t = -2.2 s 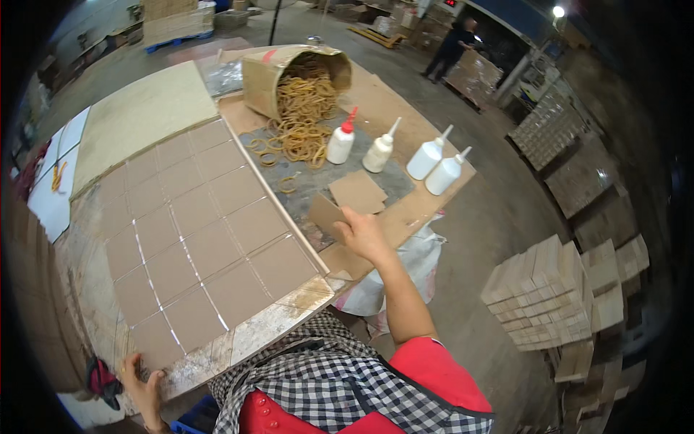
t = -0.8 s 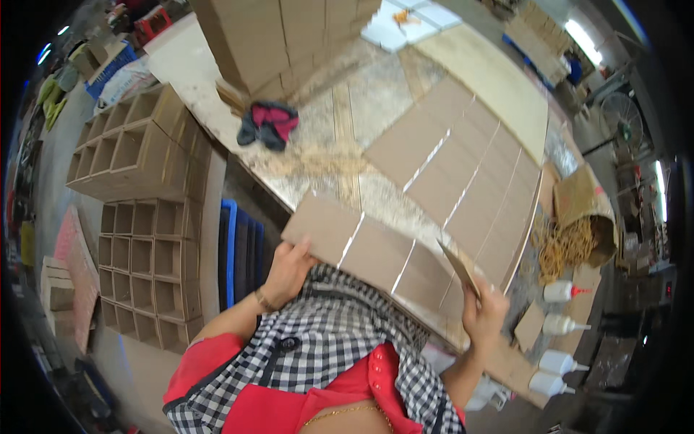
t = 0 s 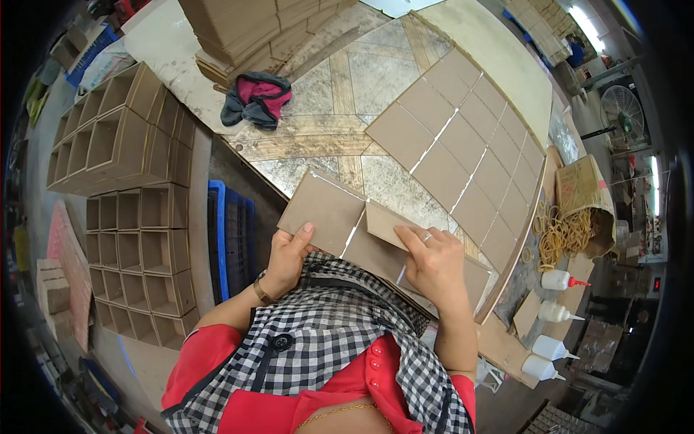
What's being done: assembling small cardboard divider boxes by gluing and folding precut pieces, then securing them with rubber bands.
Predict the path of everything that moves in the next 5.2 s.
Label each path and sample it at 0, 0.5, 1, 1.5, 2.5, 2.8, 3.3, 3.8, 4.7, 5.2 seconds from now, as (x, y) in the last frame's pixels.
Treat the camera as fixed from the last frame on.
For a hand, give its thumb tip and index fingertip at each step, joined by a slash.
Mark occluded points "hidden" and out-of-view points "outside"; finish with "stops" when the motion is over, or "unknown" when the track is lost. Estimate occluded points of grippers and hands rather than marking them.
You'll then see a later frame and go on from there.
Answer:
four-panel cardboard strip (box walls): (390, 253) (399, 258) (412, 267) (410, 267) (414, 279) (407, 275) (463, 280) (462, 278) (446, 260) (438, 257)
square cardboard base piece: (391, 226) (399, 215) (394, 213) (398, 206) (413, 234) (414, 232) (462, 243) (460, 242) hidden hidden
left hand: (309, 225)/(320, 217) (344, 253)/(349, 229) (349, 252)/(357, 219) (351, 244)/(363, 211) (349, 259)/(362, 227) (348, 257)/(362, 225) (395, 261)/(419, 231) (392, 264)/(419, 231) (387, 276)/(421, 259) (384, 276)/(418, 260)
right hand: (414, 248)/(403, 231) (415, 228)/(415, 219) (408, 225)/(412, 218) (411, 217)/(415, 213) (407, 333)/(407, 353) (436, 324)/(427, 319) (460, 308)/(470, 306) (442, 308)/(476, 289) (431, 298)/(473, 268) (423, 277)/(454, 230)

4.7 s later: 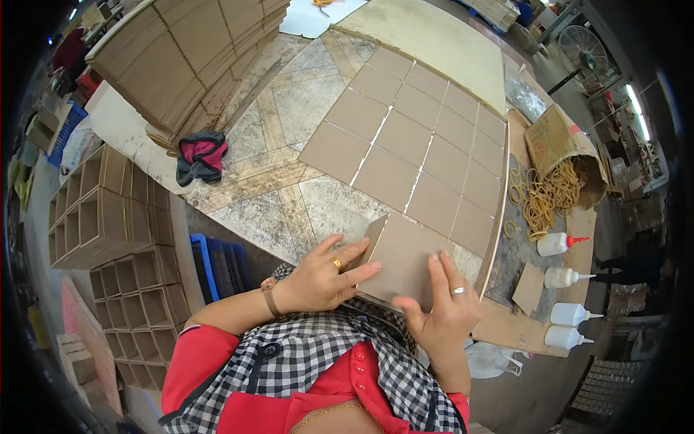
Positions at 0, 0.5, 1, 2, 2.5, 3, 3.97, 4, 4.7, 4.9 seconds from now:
four-panel cardboard strip (box walls): (401, 261) (392, 261) (401, 267) (401, 267) (401, 267) (397, 278) (400, 278) (401, 274) (397, 266) (396, 266)
yellow rubber band: (510, 229) (510, 229) (506, 230) (423, 218) (417, 233) (409, 251) (415, 234) (415, 231) (350, 255) (362, 249)
left hand: (351, 290)/(375, 267) (349, 290)/(373, 268) (346, 301)/(357, 232) (365, 194)/(366, 188) (375, 211)/(379, 204) (363, 225)/(382, 206) (373, 220)/(394, 171) (375, 215)/(397, 168) (369, 236)/(388, 210) (361, 261)/(380, 211)
right hand: (388, 304)/(431, 263) (374, 285)/(396, 231) (510, 236)/(514, 235) (480, 235)/(496, 226) (462, 245)/(471, 234) (439, 254)/(431, 237) (452, 253)/(464, 241) (453, 249)/(466, 239) (442, 260)/(451, 241) (408, 312)/(437, 263)

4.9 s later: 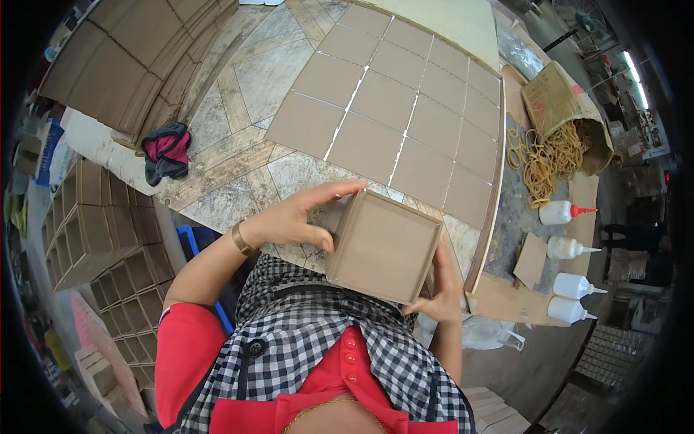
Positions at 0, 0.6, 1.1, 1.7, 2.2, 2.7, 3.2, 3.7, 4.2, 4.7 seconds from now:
four-panel cardboard strip (box walls): (384, 247) (385, 258) (387, 262) (348, 227) (387, 234) (372, 237) (370, 243) (382, 247) stops
square cardboard base piece: (386, 246) hidden hidden (341, 217) (382, 233) (371, 233) (371, 241) (382, 244) stops
yellow rubber band: (345, 230) (384, 204) (404, 216) hidden hidden hidden hidden hidden hidden hidden
yellow rubber band: hidden hidden hidden hidden hidden hidden hidden hidden (546, 234) (405, 270)
pink and dark gray rag: (166, 152) (166, 152) (166, 152) (166, 152) (177, 139) (194, 133) (194, 133) (194, 133) (165, 152) (175, 147)
left hand: (343, 246)/(361, 187) (342, 262)/(329, 213) (327, 282)/(382, 242) (307, 212)/(287, 148) (174, 152)/(173, 136) (286, 176)/(286, 140) (348, 159)/(349, 180) (342, 202)/(340, 174) (198, 130)/(192, 128) (305, 217)/(277, 127)
right hand: (401, 295)/(432, 240) (444, 233)/(435, 225) (435, 231)/(437, 210) (377, 241)/(394, 191) (424, 247)/(453, 212) (498, 219)/(497, 206) (457, 209)/(449, 197) (555, 201)/(555, 205) (552, 210)/(556, 208) (414, 251)/(428, 243)

